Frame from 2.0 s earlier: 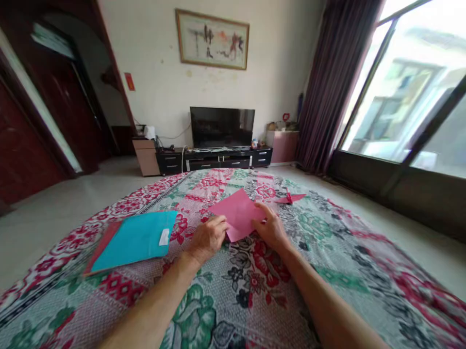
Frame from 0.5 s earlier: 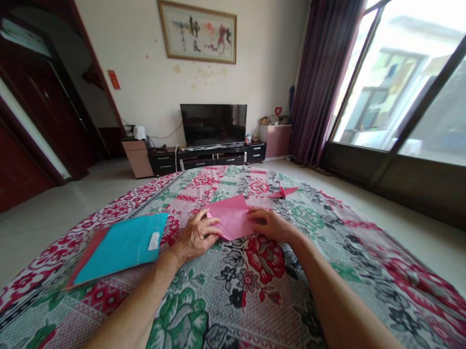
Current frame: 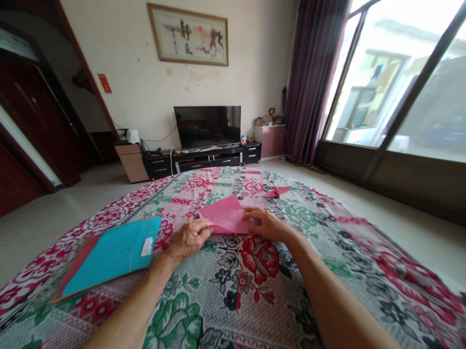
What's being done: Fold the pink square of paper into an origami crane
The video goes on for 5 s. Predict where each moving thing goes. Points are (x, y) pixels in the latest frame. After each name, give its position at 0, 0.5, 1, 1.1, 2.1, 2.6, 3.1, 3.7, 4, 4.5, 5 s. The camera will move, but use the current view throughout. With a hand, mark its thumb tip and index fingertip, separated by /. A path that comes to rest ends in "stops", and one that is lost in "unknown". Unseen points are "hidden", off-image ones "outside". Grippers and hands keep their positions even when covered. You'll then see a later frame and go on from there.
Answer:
left hand: (212, 229)/(217, 229) (209, 234)/(211, 236) (210, 224)/(206, 233) (210, 224)/(206, 233) (203, 223)/(197, 231) stops
right hand: (252, 227)/(241, 221) (242, 232)/(238, 229) (250, 228)/(242, 227) (250, 228)/(243, 227) (236, 232)/(235, 234) (235, 231)/(237, 236) (236, 230)/(238, 236) (236, 230)/(237, 234) (237, 231)/(237, 234) (245, 236)/(241, 239) (244, 232)/(243, 239)

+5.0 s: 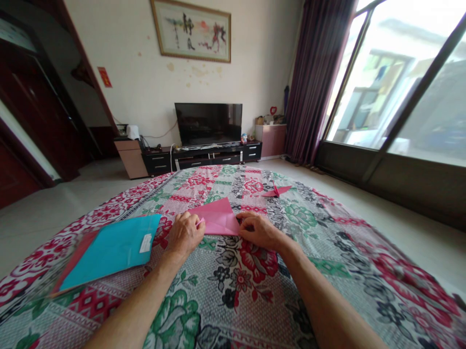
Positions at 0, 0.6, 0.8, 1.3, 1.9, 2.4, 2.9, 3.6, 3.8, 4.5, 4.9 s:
right hand: (243, 231)/(242, 238) (252, 235)/(242, 239) (248, 234)/(242, 238) (248, 231)/(245, 239) (245, 232)/(243, 238) (245, 233)/(242, 238) (242, 232)/(234, 232) (243, 233)/(231, 233) stops

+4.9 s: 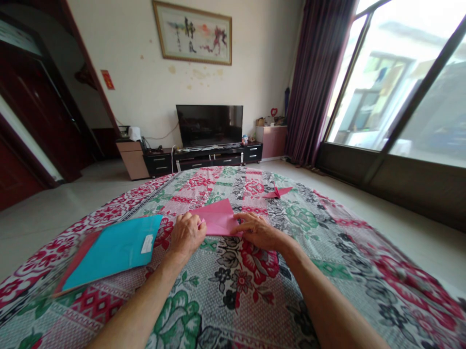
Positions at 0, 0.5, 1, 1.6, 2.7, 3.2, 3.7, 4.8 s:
right hand: (246, 234)/(231, 235) (244, 231)/(232, 235) (233, 230)/(232, 232) (234, 232)/(227, 229) (222, 239)/(215, 236) unknown

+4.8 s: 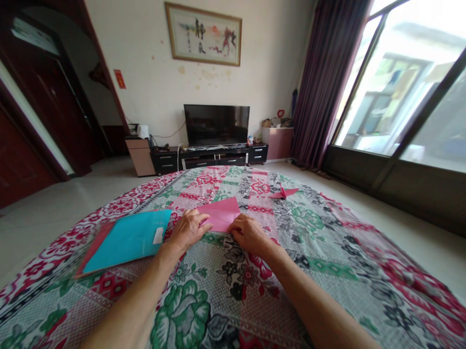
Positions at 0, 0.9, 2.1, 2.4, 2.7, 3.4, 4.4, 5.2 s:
left hand: (211, 225)/(211, 220) (210, 224)/(205, 222) (199, 221)/(205, 223) (198, 219)/(207, 217) (212, 219)/(220, 214) (208, 226)/(216, 224) (210, 230)/(221, 229) (208, 230)/(220, 226)
right hand: (236, 231)/(227, 234) (232, 229)/(228, 216) (253, 217)/(248, 205) (244, 214)/(241, 203) (225, 229)/(221, 219) (247, 222)/(238, 223) (246, 226)/(244, 213) (252, 223)/(243, 222)

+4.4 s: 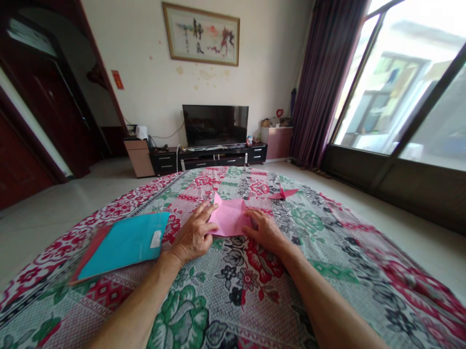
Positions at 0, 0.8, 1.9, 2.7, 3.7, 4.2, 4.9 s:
left hand: (208, 232)/(219, 231) (206, 232)/(218, 229) (217, 222)/(219, 207) (219, 225)/(221, 223) stops
right hand: (245, 228)/(243, 215) (252, 225)/(242, 224) (254, 231)/(251, 235) (247, 227)/(249, 233) stops

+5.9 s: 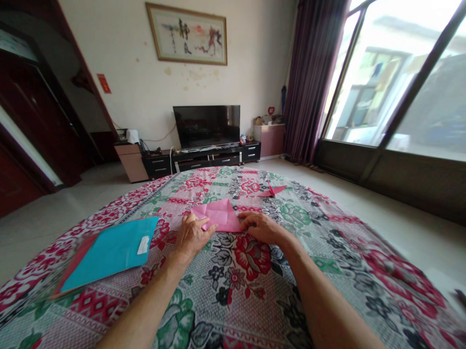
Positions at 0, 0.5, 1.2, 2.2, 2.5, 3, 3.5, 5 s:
right hand: (252, 231)/(241, 234) (244, 229)/(243, 236) (242, 228)/(242, 236) (245, 230)/(240, 233) (249, 230)/(240, 234) (250, 233)/(243, 237) (246, 230)/(243, 237) (246, 230)/(240, 229)

